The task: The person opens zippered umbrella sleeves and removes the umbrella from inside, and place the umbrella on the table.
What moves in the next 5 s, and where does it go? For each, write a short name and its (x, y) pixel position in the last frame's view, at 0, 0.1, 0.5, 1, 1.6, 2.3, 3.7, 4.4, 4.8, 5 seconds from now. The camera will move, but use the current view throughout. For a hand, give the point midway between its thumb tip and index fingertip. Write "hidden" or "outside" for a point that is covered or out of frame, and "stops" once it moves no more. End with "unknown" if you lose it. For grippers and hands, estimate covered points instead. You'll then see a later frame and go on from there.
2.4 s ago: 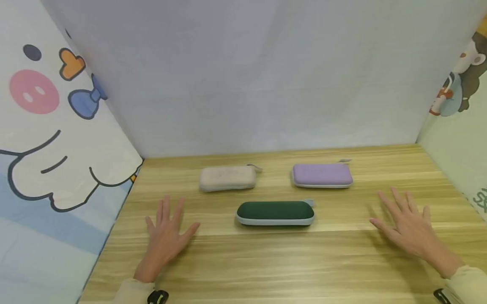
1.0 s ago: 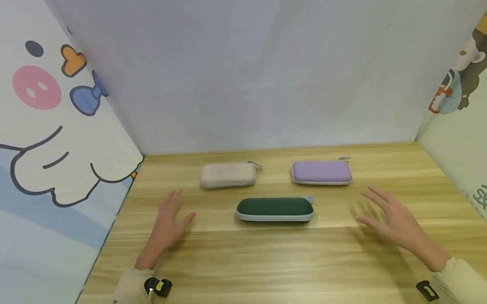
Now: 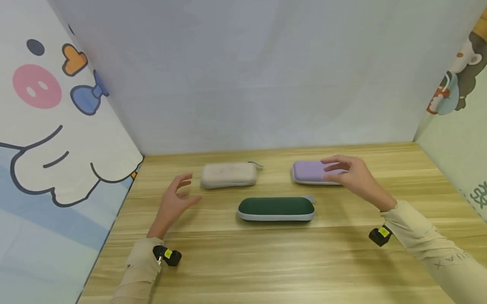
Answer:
left hand: (197, 183) (199, 180) (202, 174) (206, 173) (210, 173) (209, 173) (209, 173) (211, 170) stops
right hand: (313, 168) (309, 166) (293, 158) (274, 157) (263, 159) (255, 166) (249, 162) (247, 157) stops

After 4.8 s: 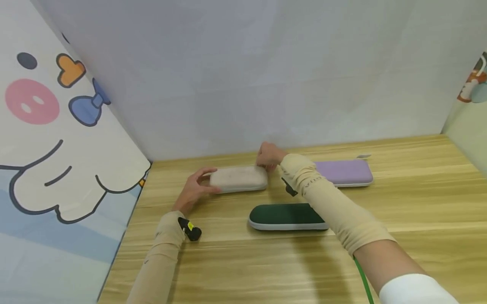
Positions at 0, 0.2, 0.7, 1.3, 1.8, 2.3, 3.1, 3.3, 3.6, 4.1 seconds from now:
right hand: (257, 164) (258, 163) (259, 164) (262, 161) (262, 163) (265, 165) (266, 168) (268, 169) stops

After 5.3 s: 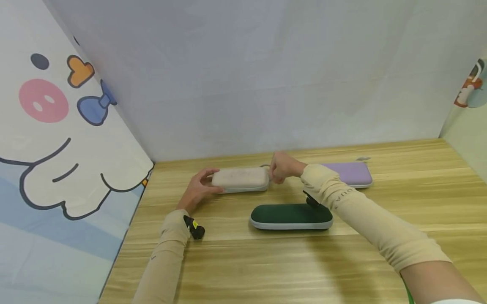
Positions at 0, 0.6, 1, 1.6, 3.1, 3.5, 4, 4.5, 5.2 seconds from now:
right hand: (271, 177) (270, 180) (270, 180) (268, 182) (259, 186) (257, 185) (256, 184) (253, 185) (247, 185)

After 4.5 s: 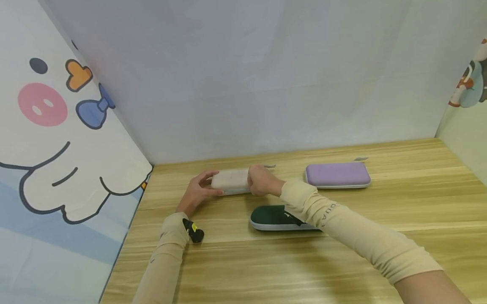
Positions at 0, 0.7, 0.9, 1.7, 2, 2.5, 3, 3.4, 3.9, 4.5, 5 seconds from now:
left hand: (220, 180) (220, 180) (220, 180) (219, 180) (219, 180) (220, 180) (220, 184) (222, 184) (222, 188) stops
right hand: (253, 186) (246, 187) (245, 185) (236, 187) (232, 186) (229, 187) (229, 189) (231, 189) (236, 188) (238, 187) (240, 191)

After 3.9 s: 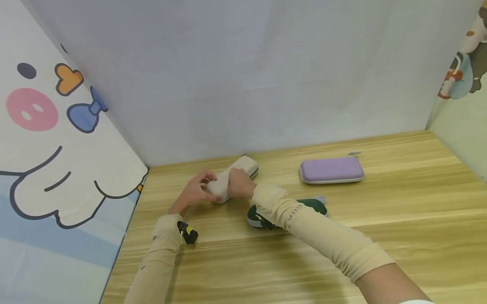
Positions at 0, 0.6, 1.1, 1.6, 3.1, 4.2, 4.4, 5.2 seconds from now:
beige zippered umbrella case: (232, 179) (230, 179) (228, 178) (227, 177) (225, 178) (219, 184) (217, 185) (217, 188)
left hand: (217, 187) (219, 190) (220, 189) (221, 190) (223, 182) (224, 184) stops
right hand: (232, 187) (234, 186) (235, 190) (235, 191) (239, 192) (246, 186) stops

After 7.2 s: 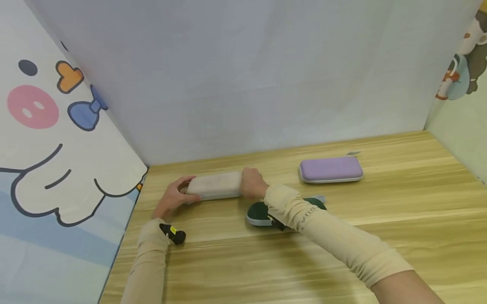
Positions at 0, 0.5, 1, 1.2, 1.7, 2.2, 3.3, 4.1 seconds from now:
right hand: (245, 186) (243, 188) (236, 187) (235, 188) (231, 193) (226, 195) (209, 198) (200, 196)

